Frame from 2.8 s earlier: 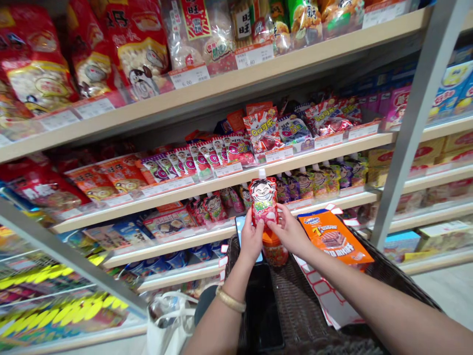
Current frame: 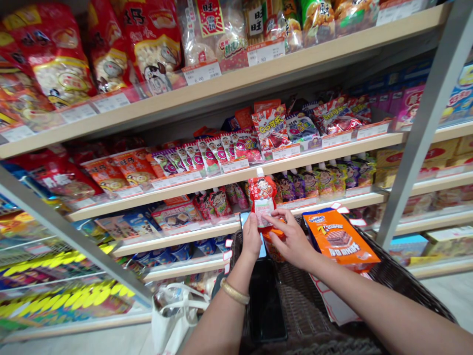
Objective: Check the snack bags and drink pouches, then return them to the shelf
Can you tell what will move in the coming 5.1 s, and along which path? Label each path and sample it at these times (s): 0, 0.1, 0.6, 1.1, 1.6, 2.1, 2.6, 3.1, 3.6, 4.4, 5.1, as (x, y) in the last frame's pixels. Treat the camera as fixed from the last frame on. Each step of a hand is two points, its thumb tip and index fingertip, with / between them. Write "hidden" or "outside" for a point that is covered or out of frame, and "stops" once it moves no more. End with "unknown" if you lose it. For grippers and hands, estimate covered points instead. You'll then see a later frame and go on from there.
red spouted drink pouch: (262, 197) (263, 197) (265, 199) (270, 215) (271, 219) (270, 222) (269, 224) (271, 220) (275, 211) (224, 200) (225, 201)
left hand: (252, 212)/(264, 212) (253, 212)/(265, 212) (272, 220)/(265, 208) (274, 225)/(267, 211) (277, 225)/(269, 208) (275, 225)/(270, 210) (277, 226)/(270, 210) (275, 223)/(268, 209) (274, 231)/(262, 203) (224, 209)/(228, 208) (227, 211)/(226, 213)
right hand: (272, 232)/(260, 216) (272, 232)/(261, 216) (276, 228)/(265, 216) (281, 222)/(287, 199) (280, 230)/(284, 209) (279, 234)/(280, 221) (278, 237)/(278, 224) (275, 232)/(282, 205) (273, 218)/(266, 207) (225, 197)/(228, 201) (227, 209)/(230, 205)

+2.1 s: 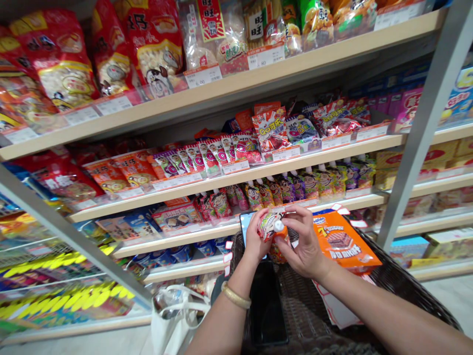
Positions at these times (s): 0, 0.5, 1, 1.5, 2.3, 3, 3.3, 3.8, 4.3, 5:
red spouted drink pouch: (271, 224) (270, 225) (271, 222) (275, 213) (224, 202) (226, 203) (226, 203) hidden hidden hidden
left hand: (276, 227)/(270, 212) (277, 227)/(270, 211) (275, 225)/(268, 210) (275, 232)/(263, 205) (225, 210)/(228, 209) (227, 212)/(226, 214) (228, 211)/(228, 213) (231, 214)/(233, 216) (232, 207)/(234, 199) (238, 207)/(233, 198)
right hand: (279, 236)/(280, 222) (278, 238)/(278, 226) (275, 233)/(282, 206) (273, 219)/(267, 208) (226, 198)/(228, 202) (228, 210)/(231, 206) (229, 215)/(232, 211) (229, 213)/(232, 210) (231, 204)/(232, 194) (239, 227)/(227, 207)

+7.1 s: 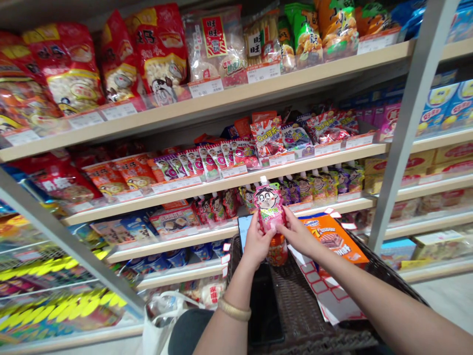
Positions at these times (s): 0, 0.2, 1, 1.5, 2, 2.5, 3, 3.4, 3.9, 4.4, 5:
pink spouted drink pouch: (269, 206) (269, 206) (269, 206) (271, 206) (264, 207) (255, 210) (254, 211) (255, 211) (255, 212) (257, 210) (269, 213)
left hand: (278, 227)/(262, 207) (278, 228)/(263, 207) (279, 228)/(264, 207) (274, 226)/(262, 216) (265, 221)/(264, 216) (258, 218)/(261, 218) (249, 217)/(257, 217) (247, 217)/(257, 216) (248, 217)/(257, 217) (251, 218)/(261, 217) (274, 225)/(263, 208)
right hand: (273, 224)/(271, 205) (273, 224)/(271, 206) (275, 225)/(273, 208) (274, 223)/(280, 215) (272, 232)/(269, 220) (270, 242)/(260, 237) (270, 246)/(257, 241) (270, 246)/(256, 233) (270, 244)/(257, 227) (270, 240)/(263, 222) (273, 226)/(274, 214)

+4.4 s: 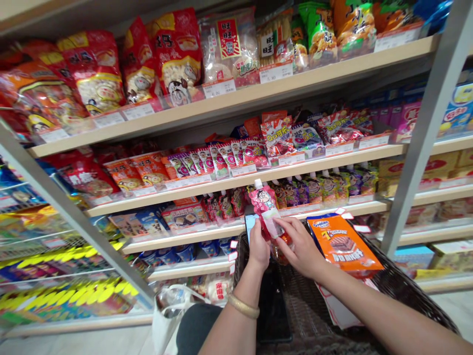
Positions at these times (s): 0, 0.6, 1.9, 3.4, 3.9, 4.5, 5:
pink spouted drink pouch: (265, 208) (278, 211) (281, 220) (280, 220) (279, 216) (235, 207) (234, 206)
left hand: (260, 216)/(269, 216) (283, 224)/(271, 206) (284, 226)/(277, 214) (282, 225)/(278, 215) (267, 220)/(272, 208) (231, 212)/(234, 211) (230, 216)/(228, 218)
right hand: (279, 238)/(272, 220) (282, 225)/(283, 213) (297, 224)/(296, 209) (294, 224)/(294, 205) (290, 216)/(277, 209) (250, 202)/(240, 202) (239, 211)/(242, 206)

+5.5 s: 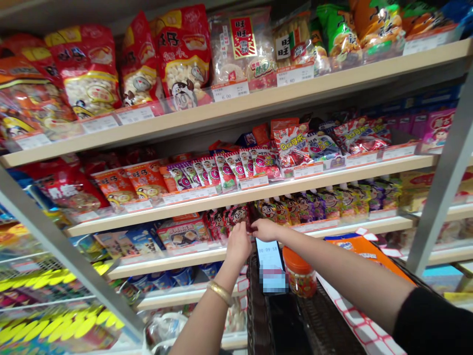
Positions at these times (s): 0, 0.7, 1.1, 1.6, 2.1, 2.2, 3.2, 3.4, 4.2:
yellow spouted drink pouch: (268, 210) (269, 213) (270, 216) (306, 229) (295, 228) stops
left hand: (244, 236)/(248, 225) (262, 219)/(261, 205) (263, 216)/(261, 207) (297, 221)/(290, 212) (305, 243)/(296, 236) (306, 247)/(295, 237) (322, 268)/(301, 242) (322, 267)/(300, 241) (318, 266)/(296, 238)
right hand: (247, 233)/(246, 228) (278, 217)/(278, 220) (279, 217)/(275, 221) (317, 207)/(313, 213) (306, 237)/(298, 237) (305, 239)/(295, 237) (304, 247)/(297, 241) stops

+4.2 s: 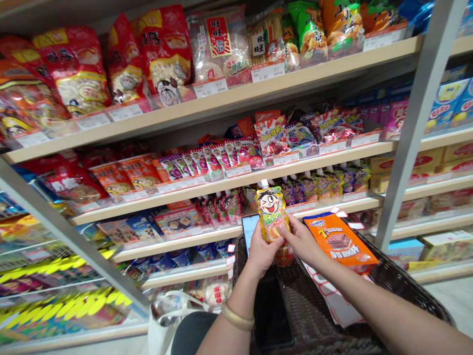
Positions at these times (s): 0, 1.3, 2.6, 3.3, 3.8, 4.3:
yellow spouted drink pouch: (271, 211) (290, 208) (258, 207) (261, 207) (275, 210) (269, 215)
left hand: (287, 237)/(273, 217) (285, 234)/(274, 218) (253, 220)/(262, 217) (257, 222)/(267, 218) (276, 226)/(271, 212) (282, 231)/(269, 217)
right hand: (277, 226)/(274, 218) (284, 218)/(290, 215) (274, 238)/(266, 225) (275, 236)/(270, 216) (274, 230)/(277, 211) (284, 222)/(277, 218)

